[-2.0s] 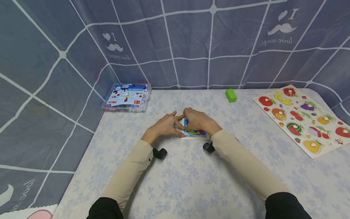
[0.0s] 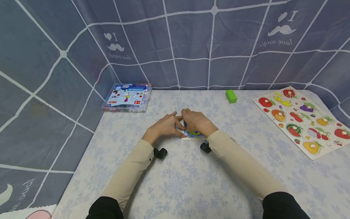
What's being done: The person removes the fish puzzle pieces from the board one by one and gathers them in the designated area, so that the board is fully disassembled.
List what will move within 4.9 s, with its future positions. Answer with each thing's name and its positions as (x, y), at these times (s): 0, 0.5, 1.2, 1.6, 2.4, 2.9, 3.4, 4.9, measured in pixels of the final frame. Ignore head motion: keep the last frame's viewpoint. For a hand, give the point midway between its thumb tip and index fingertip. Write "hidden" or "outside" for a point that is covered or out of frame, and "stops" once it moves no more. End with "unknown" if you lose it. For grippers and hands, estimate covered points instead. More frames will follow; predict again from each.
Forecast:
blue corner puzzle piece: (186, 123) (185, 123) (188, 121) (188, 121) (190, 121) (188, 120) (188, 120) (214, 121)
right hand: (182, 124) (183, 125) (187, 119) (187, 119) (187, 119) (186, 120) (186, 120) (212, 119)

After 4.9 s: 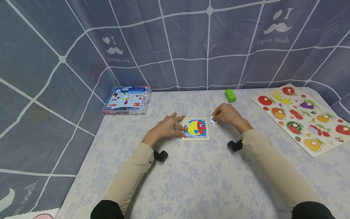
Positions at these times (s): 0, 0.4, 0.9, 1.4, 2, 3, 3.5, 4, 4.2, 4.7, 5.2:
blue, yellow and red edge puzzle piece: (195, 122) (195, 122) (195, 122) (194, 122) (194, 122) (195, 120) (212, 119) (222, 121) stops
right hand: (211, 119) (212, 120) (197, 120) (190, 123) (191, 122) (192, 119) (209, 118) (222, 120) stops

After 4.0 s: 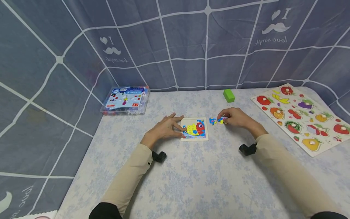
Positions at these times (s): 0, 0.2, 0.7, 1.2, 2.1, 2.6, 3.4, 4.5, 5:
blue and red fish-eye puzzle piece: (201, 123) (201, 123) (201, 123) (201, 123) (199, 125) (200, 125) (200, 124) (200, 124) (215, 122)
right hand: (220, 120) (220, 119) (221, 120) (220, 118) (197, 120) (197, 120) (197, 119) (198, 121) (214, 119)

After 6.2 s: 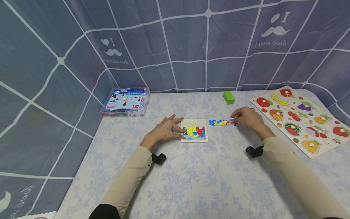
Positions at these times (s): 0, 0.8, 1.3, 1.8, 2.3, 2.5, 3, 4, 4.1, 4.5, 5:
blue and yellow fish-tail puzzle piece: (187, 130) (187, 130) (187, 130) (187, 130) (187, 130) (187, 130) (187, 130) (193, 128) (196, 129) (212, 130) (214, 130)
right hand: (231, 120) (232, 119) (206, 122) (187, 130) (187, 131) (187, 131) (187, 130) (190, 128) (194, 128) (210, 129) (213, 130)

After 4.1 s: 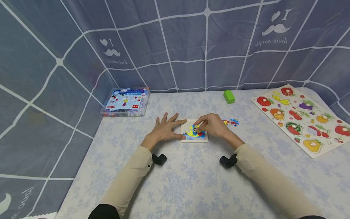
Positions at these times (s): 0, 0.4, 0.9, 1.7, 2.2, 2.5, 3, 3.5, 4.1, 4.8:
blue and yellow fish-tail puzzle piece: (196, 129) (212, 129) stops
yellow fish-body puzzle piece: (194, 130) (194, 130) (194, 130) (194, 130) (194, 130) (194, 130) (194, 129) (195, 128) (196, 127) (222, 129)
right hand: (193, 128) (210, 129) (212, 130) (213, 131) (209, 128) (197, 126) (193, 128) (193, 127) (194, 125) (220, 127)

